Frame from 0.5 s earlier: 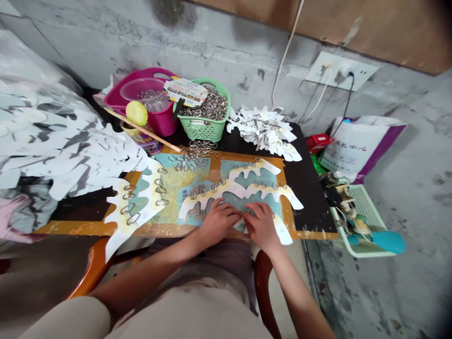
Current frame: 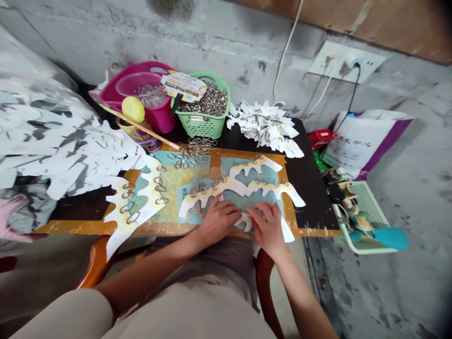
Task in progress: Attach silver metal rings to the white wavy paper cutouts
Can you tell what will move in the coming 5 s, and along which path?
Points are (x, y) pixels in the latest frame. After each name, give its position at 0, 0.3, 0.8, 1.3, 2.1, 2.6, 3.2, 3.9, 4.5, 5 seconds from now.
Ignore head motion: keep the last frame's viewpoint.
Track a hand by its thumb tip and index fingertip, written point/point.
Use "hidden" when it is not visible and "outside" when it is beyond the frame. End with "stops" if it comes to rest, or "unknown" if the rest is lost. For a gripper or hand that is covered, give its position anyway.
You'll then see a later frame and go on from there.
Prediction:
right hand: (255, 219)/(245, 211) (246, 213)/(242, 215) (247, 213)/(241, 214) (253, 222)/(246, 216) (250, 224)/(243, 221) (253, 222)/(244, 214) (249, 219)/(243, 215) (251, 225)/(248, 214) (250, 225)/(250, 212) (246, 225)/(245, 216)

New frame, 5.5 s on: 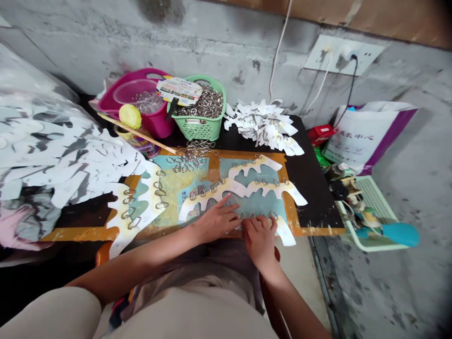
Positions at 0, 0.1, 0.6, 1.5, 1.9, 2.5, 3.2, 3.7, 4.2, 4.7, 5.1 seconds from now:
white wavy paper cutout with metal rings: (259, 222) (259, 222) (257, 222) (241, 238) (232, 237) (237, 238) (238, 217) (236, 221) (237, 220) stops
left hand: (234, 220)/(235, 224) (232, 223)/(235, 225) (233, 227)/(236, 223) (237, 228)/(226, 236) (229, 217)/(233, 233) (237, 235)/(232, 240) (236, 216)/(236, 217) (237, 212)/(230, 212) (238, 214)/(229, 215) (237, 217)/(229, 212) (238, 222)/(227, 211)
right hand: (246, 225)/(241, 225) (245, 228)/(240, 225) (247, 218)/(246, 215) (241, 234)/(243, 233) (237, 227)/(244, 230) (242, 229)/(245, 233) (249, 215)/(253, 204) (248, 214)/(249, 213) (246, 216)/(248, 216) (243, 215)/(242, 214) (246, 218)/(244, 218)

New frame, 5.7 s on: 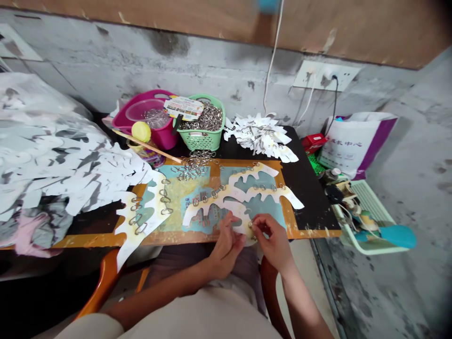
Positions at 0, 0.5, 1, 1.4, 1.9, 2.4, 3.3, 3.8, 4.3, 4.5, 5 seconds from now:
white wavy paper cutout with metal rings: (244, 223) (243, 228) (255, 226) (257, 226) (257, 226) (256, 226) (257, 226) (257, 226) (258, 228) stops
left hand: (243, 237)/(237, 222) (232, 227)/(234, 215) (239, 224)/(249, 209) (241, 224)/(247, 212) (239, 224)/(243, 229) (241, 224)/(245, 221) (240, 223)/(247, 215) (240, 225)/(245, 228) (242, 226)/(246, 228) stops
right hand: (255, 225)/(255, 229) (248, 224)/(244, 222) (248, 224)/(244, 225) (248, 225)/(246, 227) (253, 223)/(246, 221) (257, 228)/(253, 229) (249, 224)/(247, 225) (256, 229)/(249, 223) (256, 230)/(250, 227) (259, 234)/(250, 227) (256, 232)/(252, 220)

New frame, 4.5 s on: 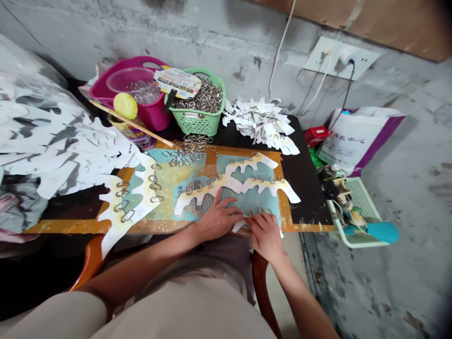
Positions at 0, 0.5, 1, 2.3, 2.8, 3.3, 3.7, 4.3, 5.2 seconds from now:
white wavy paper cutout with metal rings: (254, 221) (255, 220) (256, 221) (256, 220) (256, 221) (255, 220) (255, 221) (255, 221) (242, 237)
left hand: (236, 219)/(243, 219) (234, 220)/(244, 219) (238, 219)/(241, 219) (231, 218)/(243, 213) (232, 217)/(239, 219) (233, 219)/(239, 223) (234, 222)/(241, 219) (233, 226)/(235, 225) (233, 227)/(228, 236)
right hand: (253, 226)/(244, 220) (250, 225)/(248, 213) (248, 228)/(245, 215) (245, 231)/(239, 218) (247, 228)/(242, 217) (243, 227)/(238, 217) (247, 227)/(241, 218) (246, 228)/(240, 223) (236, 226)/(242, 229)

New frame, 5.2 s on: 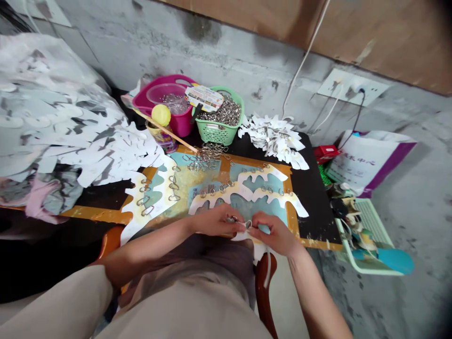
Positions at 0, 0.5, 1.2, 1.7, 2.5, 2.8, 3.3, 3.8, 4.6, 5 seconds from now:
white wavy paper cutout with metal rings: (254, 241) (242, 223) (231, 211) (228, 205) (228, 201) (230, 200) (226, 209) (224, 220) (224, 215) (231, 213)
left hand: (246, 231)/(240, 239) (219, 212)/(229, 210) (227, 216)/(225, 209) (231, 211)/(228, 208) (220, 204)/(227, 203) (231, 209)/(225, 212) (228, 214)/(217, 218) (225, 208)/(222, 212) (220, 205)/(224, 204) (228, 213)/(224, 217)
right hand: (249, 230)/(253, 234) (246, 222)/(247, 227) (239, 209)/(236, 207) (239, 208)/(233, 206) (235, 201)/(242, 197) (234, 203)/(245, 193) (229, 209)/(232, 217) (237, 207)/(231, 212) (232, 211)/(231, 216) (241, 208)/(235, 205)

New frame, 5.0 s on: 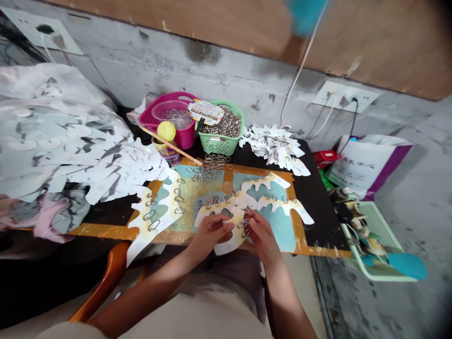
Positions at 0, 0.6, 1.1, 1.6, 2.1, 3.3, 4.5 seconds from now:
white wavy paper cutout with metal rings: (239, 224) (242, 231) (247, 235) (247, 237) (244, 237) (257, 242) (260, 238)
left hand: (236, 225)/(231, 228) (243, 227)/(240, 222) (246, 229)/(240, 225) (246, 231)/(240, 227) (247, 277)/(236, 239) (250, 234)/(253, 239) (249, 233)/(253, 232)
right hand: (249, 219)/(242, 216) (251, 229)/(250, 224) (257, 230)/(259, 228) (254, 231)/(253, 227) (258, 232)/(255, 235) (257, 235)/(252, 235) (263, 241)/(262, 224)

